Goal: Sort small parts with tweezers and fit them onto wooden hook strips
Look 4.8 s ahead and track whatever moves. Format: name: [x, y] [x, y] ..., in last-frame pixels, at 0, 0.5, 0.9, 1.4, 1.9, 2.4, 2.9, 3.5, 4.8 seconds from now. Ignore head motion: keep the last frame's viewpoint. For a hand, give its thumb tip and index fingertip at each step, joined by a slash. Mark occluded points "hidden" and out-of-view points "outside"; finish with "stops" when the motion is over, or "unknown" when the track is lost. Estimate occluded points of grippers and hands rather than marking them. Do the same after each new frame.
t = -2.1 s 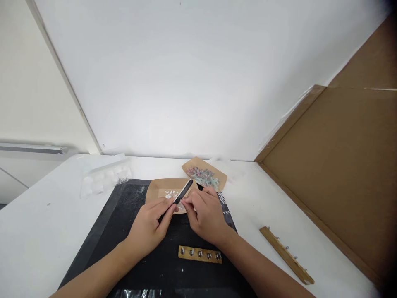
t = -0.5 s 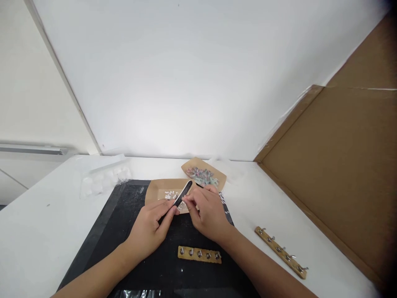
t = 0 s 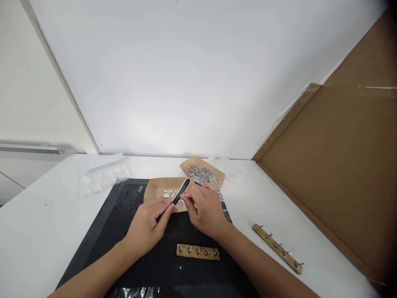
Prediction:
black nail file: [174, 200] [169, 191] [162, 193] [163, 195] [158, 198] stops
small translucent nail tip: [181, 196] [190, 188] [190, 188] [186, 195] [186, 211] [188, 215] [190, 221] [192, 227] [189, 225]
left hand: [174, 207]/[182, 208] [164, 198]/[169, 188] [163, 195]/[164, 188] [171, 205]/[180, 200] [179, 217]/[188, 211] [183, 220]/[193, 214] [185, 225]/[195, 217] [191, 229]/[192, 223] [190, 226]/[186, 228]
right hand: [186, 196]/[189, 204] [193, 189]/[194, 192] [193, 189]/[195, 191] [190, 195]/[192, 200] [192, 212]/[194, 216] [194, 215]/[196, 219] [196, 226]/[196, 229] [187, 233]/[196, 227] [187, 234]/[187, 221]

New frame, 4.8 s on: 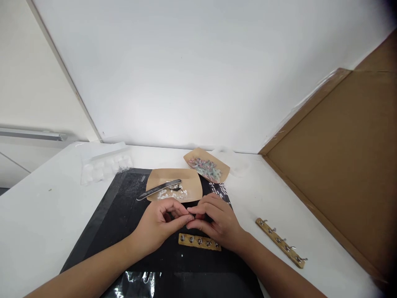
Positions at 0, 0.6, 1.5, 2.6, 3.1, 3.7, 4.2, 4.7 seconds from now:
black nail file: [159, 188] [159, 188] [163, 186] [166, 186] [173, 183] [186, 200] stops
small translucent nail tip: [192, 215] [192, 216] [190, 210] [191, 204] [194, 195] [197, 191] [192, 195] [196, 189]
left hand: [192, 216]/[188, 218] [193, 216]/[190, 216] [164, 185]/[163, 179] [164, 191]/[165, 190] [168, 189]/[175, 181] [186, 207]/[192, 197] [184, 206]/[191, 210] [183, 208]/[193, 204]
right hand: [189, 224]/[189, 211] [189, 229]/[192, 214] [196, 210]/[191, 210] [195, 204]/[193, 208] [199, 198]/[195, 198] [201, 193]/[201, 197] [196, 194]/[197, 199] [198, 192]/[199, 198]

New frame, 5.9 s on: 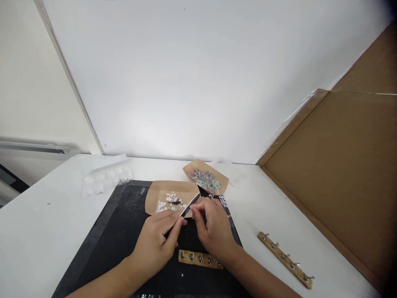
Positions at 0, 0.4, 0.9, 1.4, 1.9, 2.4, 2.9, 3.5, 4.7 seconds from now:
black nail file: [184, 213] [184, 212] [184, 213] [184, 214] [184, 215] [185, 213] [176, 203] [164, 198] [165, 202]
small translucent nail tip: [191, 207] [194, 202] [192, 206] [190, 209] [194, 202] [194, 203] [197, 207] [203, 209] [194, 222]
left hand: [184, 221]/[191, 224] [184, 221]/[192, 220] [183, 222]/[192, 219] [183, 221]/[193, 220] [183, 220]/[188, 229] [182, 225]/[192, 218] [172, 211]/[179, 199] [166, 201]/[167, 192] [186, 235]/[197, 220]
right hand: [196, 205]/[198, 213] [196, 204]/[198, 212] [196, 205]/[197, 211] [195, 206]/[197, 212] [196, 206]/[198, 213] [195, 205]/[198, 212] [201, 207]/[200, 213] [206, 209]/[206, 211] [195, 225]/[196, 226]

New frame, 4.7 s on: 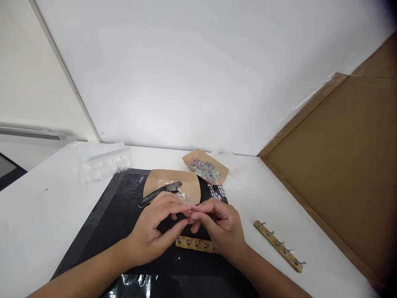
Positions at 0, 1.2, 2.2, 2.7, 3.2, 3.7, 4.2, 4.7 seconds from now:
small translucent nail tip: [190, 210] [192, 210] [187, 214] [190, 221] [186, 223] [181, 231] [179, 234] [179, 235]
left hand: [183, 222]/[194, 208] [179, 213]/[190, 209] [185, 211]/[190, 216] [190, 216]/[187, 214] [191, 221]/[186, 218] [176, 208]/[177, 211] stops
right hand: [192, 213]/[193, 213] [195, 210]/[196, 213] [188, 221]/[190, 223] [185, 233]/[194, 232] [178, 238]/[188, 221] [177, 252]/[186, 235] [175, 254]/[182, 233] [174, 252]/[181, 232]

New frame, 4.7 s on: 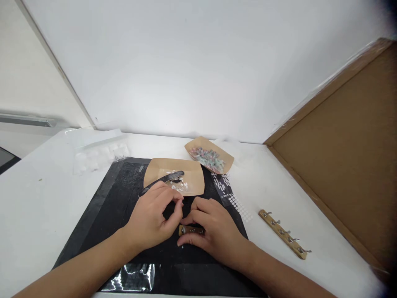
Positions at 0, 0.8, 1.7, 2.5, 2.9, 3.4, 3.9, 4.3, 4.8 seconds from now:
left hand: [179, 203]/[184, 202] [179, 201]/[184, 202] [179, 202]/[184, 203] [179, 201]/[184, 201] [178, 201]/[183, 200] [178, 199]/[182, 199] [156, 178]/[166, 166] [163, 181]/[165, 173] [168, 185]/[168, 178]
right hand: [177, 244]/[184, 223] [178, 246]/[185, 224] [184, 247]/[187, 225] [186, 232]/[192, 237] [187, 232]/[191, 237] [184, 239]/[189, 234] [207, 198]/[206, 202] [218, 180]/[212, 172] [203, 228]/[199, 233]

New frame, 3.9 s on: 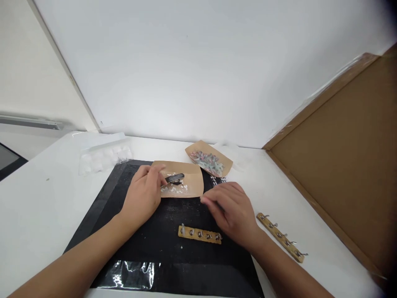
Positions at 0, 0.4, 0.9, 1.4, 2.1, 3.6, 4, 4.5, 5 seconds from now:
black nail file: [167, 180] [168, 180] [168, 181] [167, 181] [164, 181] [155, 165] [156, 165] [159, 171] [167, 174]
small translucent nail tip: hidden hidden hidden hidden hidden [215, 159] [216, 156] [206, 158] [203, 177]
left hand: [157, 179]/[167, 168] [164, 182]/[166, 174] [168, 187]/[168, 179] [169, 186]/[167, 180] [164, 183]/[164, 177] [157, 174]/[158, 167] [158, 174]/[159, 168] [162, 180]/[162, 168] [168, 192]/[166, 177]
right hand: [205, 199]/[204, 202] [215, 182]/[210, 174] [200, 226]/[197, 232] [199, 227]/[197, 231] [203, 200]/[203, 202] [216, 162]/[216, 160] [217, 158]/[216, 157] [205, 156]/[211, 164] [207, 173]/[207, 180]

